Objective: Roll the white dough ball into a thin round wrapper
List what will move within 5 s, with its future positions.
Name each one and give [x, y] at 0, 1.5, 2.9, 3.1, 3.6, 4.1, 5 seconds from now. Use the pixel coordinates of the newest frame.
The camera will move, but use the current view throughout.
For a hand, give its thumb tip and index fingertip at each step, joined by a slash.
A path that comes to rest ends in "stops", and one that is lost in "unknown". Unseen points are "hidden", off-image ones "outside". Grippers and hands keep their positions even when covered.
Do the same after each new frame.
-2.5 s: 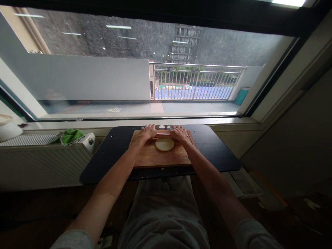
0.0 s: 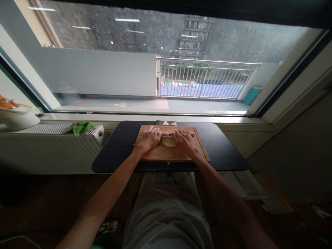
wooden rolling pin with red label: [168, 136] [168, 135] [170, 140] [170, 137] [170, 133] [170, 138] [170, 148]
left hand: [160, 132]/[159, 132] [165, 135]/[164, 130] [164, 142]/[164, 136] [165, 139]/[165, 134] [165, 135]/[163, 131] [164, 141]/[163, 136] [164, 154]/[164, 145]
right hand: [174, 134]/[174, 131] [173, 131]/[172, 126] [177, 144]/[174, 136] [178, 141]/[175, 134] [178, 139]/[174, 132] [177, 142]/[176, 135] [178, 153]/[177, 145]

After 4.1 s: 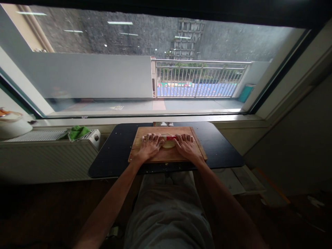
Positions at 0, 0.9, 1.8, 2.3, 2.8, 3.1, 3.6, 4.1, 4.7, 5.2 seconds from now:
wooden rolling pin with red label: [168, 138] [168, 149] [168, 144] [168, 139] [168, 136] [167, 136] [166, 137] [168, 139] [170, 144] [168, 142]
left hand: [162, 142]/[161, 137] [162, 155]/[162, 146] [161, 146]/[161, 138] [161, 139]/[161, 133] [163, 136]/[162, 132] [164, 138]/[162, 133] [167, 143]/[163, 135] [167, 147]/[162, 137] [169, 153]/[165, 142] [166, 149]/[160, 140]
right hand: [175, 142]/[174, 136] [176, 153]/[175, 145] [175, 142]/[175, 137] [176, 137]/[173, 132] [175, 130]/[173, 124] [174, 127]/[173, 123] [171, 124]/[172, 119] [175, 134]/[171, 130] [181, 140]/[178, 137] [179, 139]/[174, 132]

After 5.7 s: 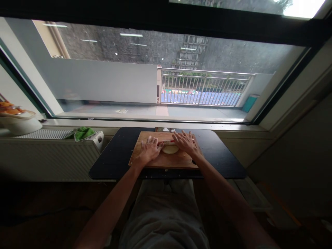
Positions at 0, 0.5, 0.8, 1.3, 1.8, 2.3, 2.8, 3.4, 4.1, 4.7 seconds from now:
left hand: [162, 144]/[159, 141] [162, 139]/[159, 140] [160, 146]/[159, 141] [168, 138]/[166, 140] [164, 141]/[166, 141] [164, 142]/[166, 142] [168, 140]/[169, 141] [169, 142]/[170, 142] [167, 137]/[166, 142] [167, 136]/[166, 141]
right hand: [176, 140]/[171, 134] [175, 138]/[172, 132] [177, 146]/[174, 140] [173, 149]/[175, 146] stops

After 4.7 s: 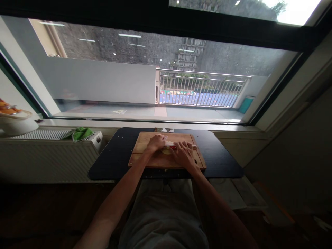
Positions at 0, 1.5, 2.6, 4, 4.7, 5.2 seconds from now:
wooden rolling pin with red label: [170, 147] [171, 145] [169, 139] [169, 139] [169, 142] [169, 144]
left hand: [167, 137]/[165, 141] [163, 133]/[162, 135] [167, 130]/[164, 126] [165, 133]/[163, 130] [162, 136]/[160, 135] [162, 142]/[160, 143]
right hand: [171, 149]/[174, 147] [173, 143]/[173, 140] [175, 134]/[174, 131] [175, 135]/[175, 135] [176, 138]/[175, 138] [176, 143]/[176, 143]

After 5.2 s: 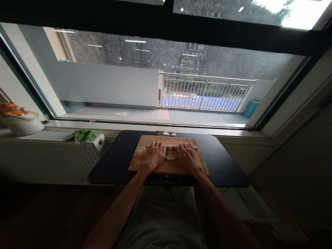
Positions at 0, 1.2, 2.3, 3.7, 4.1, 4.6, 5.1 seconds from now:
wooden rolling pin with red label: [171, 149] [171, 156] [172, 158] [172, 148] [172, 153] [172, 160] [172, 154]
left hand: [164, 146]/[162, 147] [164, 156]/[162, 155] [164, 160]/[162, 157] [166, 143]/[165, 143] [164, 148]/[162, 150] [161, 153]/[161, 151] [157, 145]/[158, 141]
right hand: [178, 147]/[178, 148] [180, 157]/[178, 152] [182, 160]/[177, 155] [180, 145]/[179, 138] [180, 151]/[179, 145] [182, 155]/[179, 149] [187, 147]/[184, 141]

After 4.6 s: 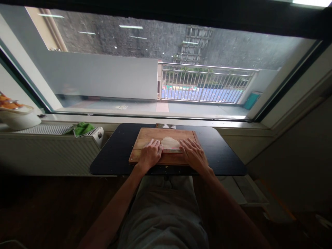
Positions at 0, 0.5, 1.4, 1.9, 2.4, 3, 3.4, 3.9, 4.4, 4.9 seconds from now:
wooden rolling pin with red label: [172, 151] [171, 145] [171, 139] [170, 141] [170, 144] [169, 144] [169, 141] [169, 139] [169, 145] [172, 138]
left hand: [161, 145]/[161, 143] [157, 137]/[157, 133] [157, 128]/[156, 129] unknown
right hand: [182, 147]/[179, 141] [187, 139]/[183, 133] [186, 130]/[184, 131] [183, 134]/[183, 133] unknown

